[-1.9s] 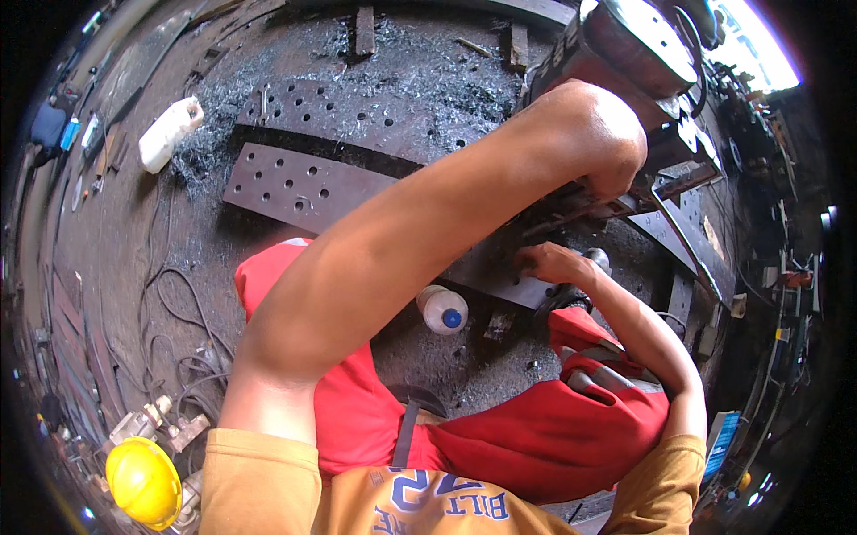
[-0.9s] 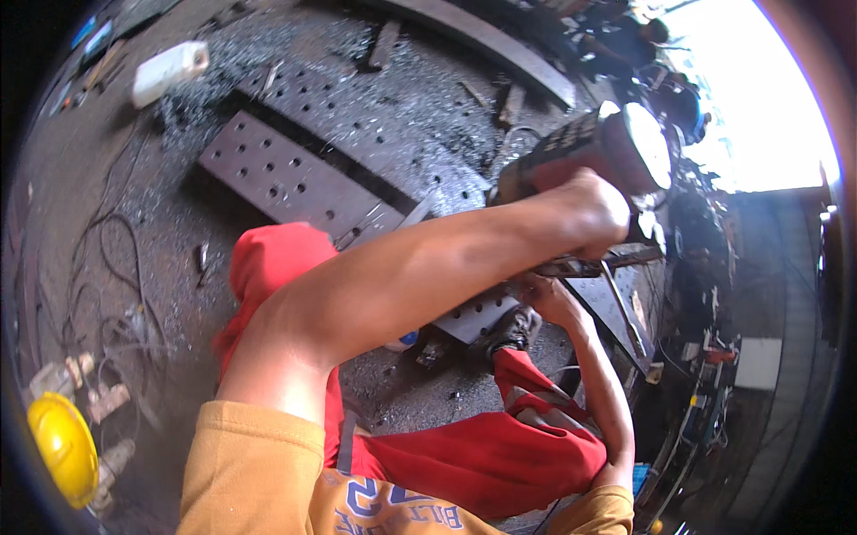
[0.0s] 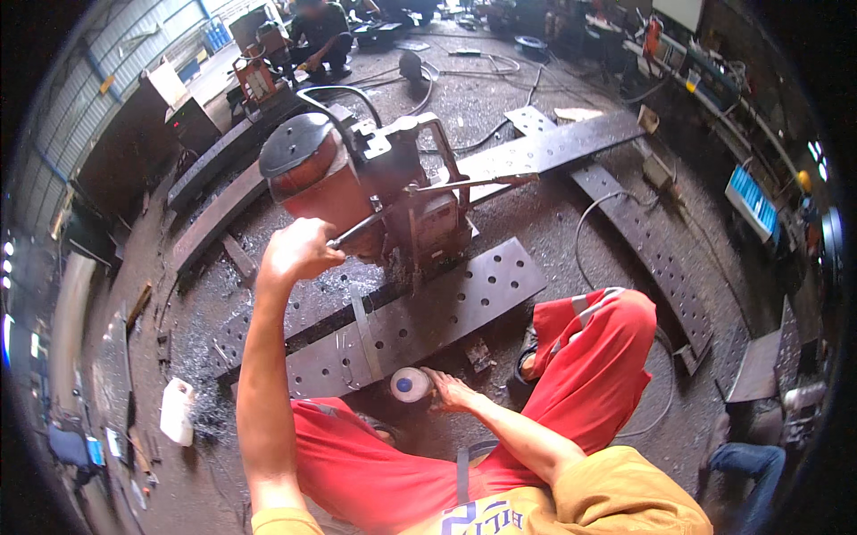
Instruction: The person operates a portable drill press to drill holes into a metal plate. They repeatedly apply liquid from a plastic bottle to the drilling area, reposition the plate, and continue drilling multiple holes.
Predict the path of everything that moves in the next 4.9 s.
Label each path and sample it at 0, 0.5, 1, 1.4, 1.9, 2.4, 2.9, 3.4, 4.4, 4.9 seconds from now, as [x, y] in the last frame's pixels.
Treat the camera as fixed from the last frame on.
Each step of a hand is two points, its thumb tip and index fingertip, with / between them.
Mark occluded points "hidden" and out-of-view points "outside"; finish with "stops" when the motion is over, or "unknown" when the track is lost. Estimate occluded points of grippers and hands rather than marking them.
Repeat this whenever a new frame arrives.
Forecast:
plastic bottle with blue cap: [410, 385] [404, 389] [425, 387] [429, 389] [430, 388] [431, 386] [431, 387] [430, 387] [427, 381] [411, 386]
left hand: [335, 255]/[328, 237] [329, 267]/[320, 265] [329, 258]/[317, 253] [330, 258]/[319, 253] [330, 264]/[326, 251] [328, 260]/[315, 255] [329, 260]/[316, 253] [328, 260]/[315, 254] [333, 260]/[320, 253] [336, 254]/[326, 246]
right hand: [430, 414]/[425, 367] [411, 405]/[407, 369] [414, 378]/[422, 357] [417, 365]/[420, 368] [417, 366]/[420, 371] [420, 364]/[422, 369] [419, 365]/[422, 369] [418, 364]/[420, 369] [416, 365]/[425, 358] [421, 401]/[417, 370]

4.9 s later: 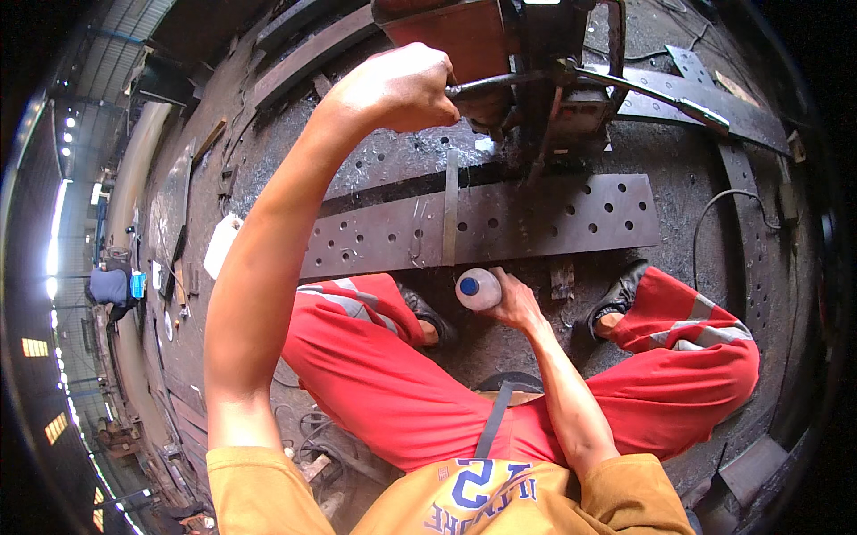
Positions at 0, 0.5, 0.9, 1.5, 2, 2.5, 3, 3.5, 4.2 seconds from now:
plastic bottle with blue cap: [478, 289] [491, 301] [484, 301] stops
red portable drill press with feed handles: [516, 53] [511, 58] [507, 63] [514, 65] [525, 65] [527, 72] [528, 60] stops
right hand: [481, 309]/[490, 273] [510, 317]/[507, 278] [613, 246]/[611, 228] [691, 138]/[693, 86] [687, 112]/[693, 93] [681, 115]/[691, 95] [685, 116]/[694, 94] [683, 107]/[691, 87] [685, 108]/[693, 93]

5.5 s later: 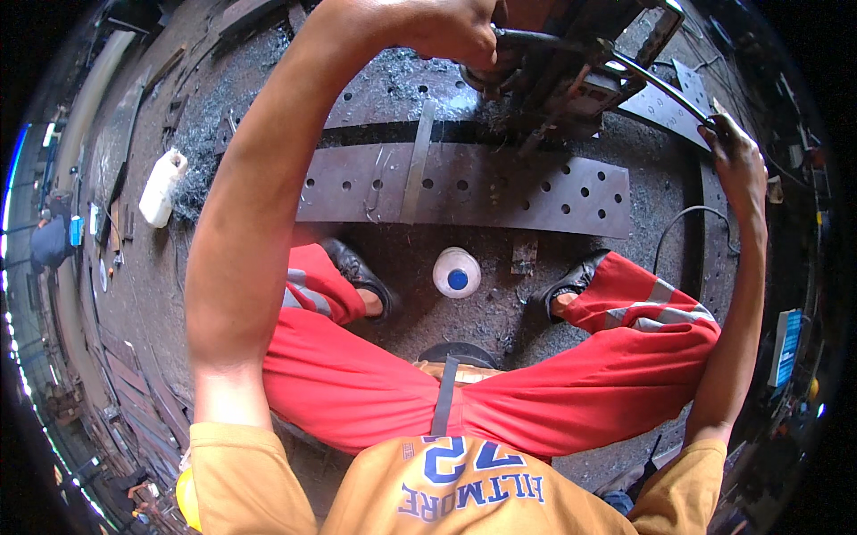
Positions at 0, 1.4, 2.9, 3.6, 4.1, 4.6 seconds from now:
plastic bottle with blue cap: [457, 273] [457, 273] [473, 260] [480, 259] [477, 253] [459, 252]
red portable drill press with feed handles: [562, 37] [563, 31] [556, 16] [557, 1] outside outside
left hand: [483, 48]/[462, 35] [478, 48]/[467, 38] [473, 55]/[464, 43] [476, 63]/[473, 24] [472, 65]/[472, 37] [479, 64]/[468, 38]
right hand: [706, 128]/[714, 125] [706, 127]/[715, 123] [477, 233]/[479, 236] [478, 234]/[479, 239] [474, 240]/[485, 229] [457, 275]/[473, 236]

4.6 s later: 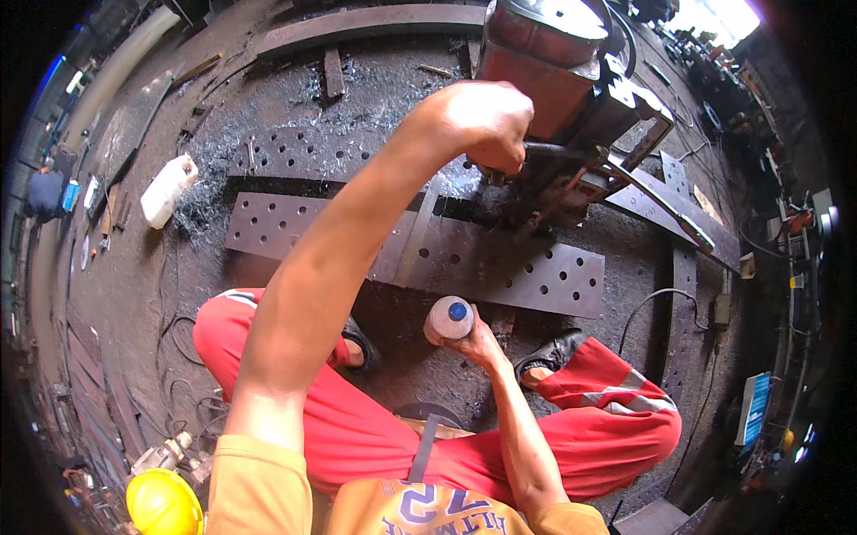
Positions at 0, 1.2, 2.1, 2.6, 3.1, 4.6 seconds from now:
plastic bottle with blue cap: [450, 318] [446, 339] stops
red portable drill press with feed handles: [573, 104] [557, 102] [574, 108] [562, 97] [552, 106] [569, 76]
flat metal strip: [418, 233] [418, 233] [418, 233] [432, 207] [454, 193] [455, 196]
left hand: [503, 164]/[498, 138] [730, 167]/[715, 144] [509, 286]/[522, 282] [415, 257]/[407, 248] [420, 234]/[414, 229] [431, 229]/[426, 225]
right hand: [442, 339]/[460, 306] [627, 235]/[619, 246] [657, 214]/[659, 206] [631, 228]/[627, 216] stops

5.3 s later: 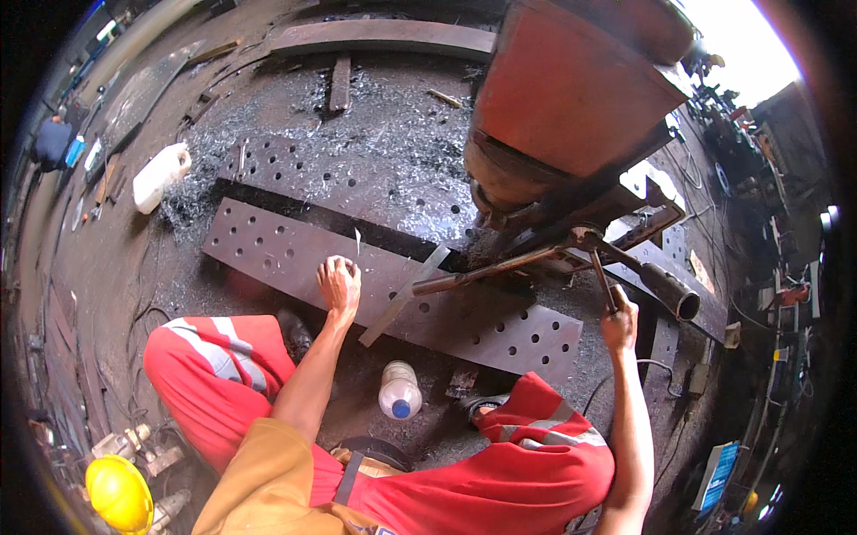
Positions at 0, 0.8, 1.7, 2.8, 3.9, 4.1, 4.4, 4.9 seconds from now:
red portable drill press with feed handles: [576, 140] [575, 145] [579, 134] [610, 163] [546, 174] [534, 172] [523, 168] [518, 162]
bent wire hook: [356, 249] [454, 236] [416, 232] [349, 285] stops
left hand: [359, 265]/[351, 264] [448, 243]/[450, 230] [414, 237]/[411, 230] [345, 244]/[362, 216] [267, 149]/[295, 174] [274, 154]/[299, 197] [284, 187]/[277, 208] [406, 150]/[397, 160]
right hand: [606, 307]/[608, 289] [612, 306]/[612, 300] [608, 305]/[609, 300] [714, 262]/[725, 246] [417, 251]/[407, 226] [437, 264]/[433, 250] [466, 279]/[466, 270] [448, 297]/[451, 285]

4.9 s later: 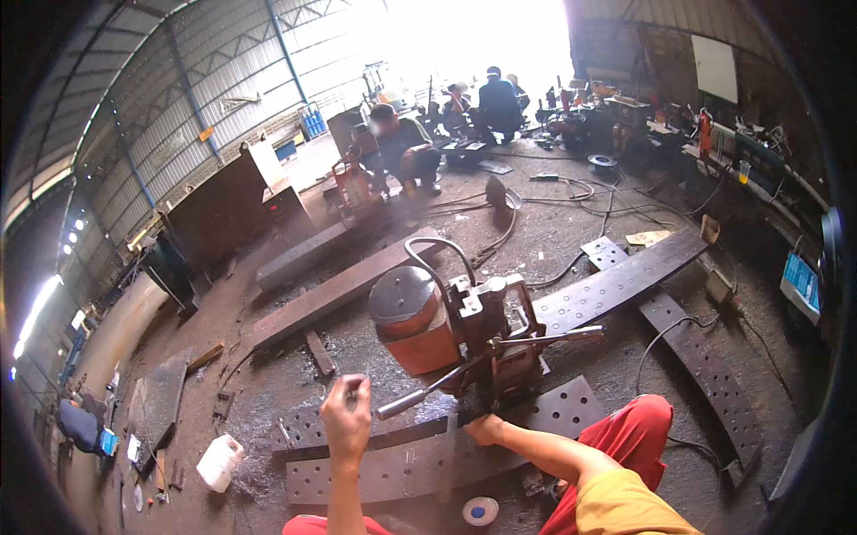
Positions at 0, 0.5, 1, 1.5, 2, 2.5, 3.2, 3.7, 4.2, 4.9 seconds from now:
left hand: [362, 382]/[363, 387] [442, 387]/[420, 408] [438, 402]/[417, 406] [436, 402]/[421, 406] [436, 402]/[424, 402] [435, 403]/[428, 400] [434, 402]/[424, 394] [435, 403]/[425, 393] [432, 404]/[421, 398] [393, 391]/[393, 372]
right hand: [474, 439]/[472, 432] [521, 398]/[516, 394] [535, 410]/[524, 395] [541, 406]/[530, 394] [539, 406]/[527, 395] [539, 409]/[529, 395] [539, 408]/[527, 395] [538, 408]/[526, 396] [537, 409]/[524, 396] [519, 423]/[519, 420]

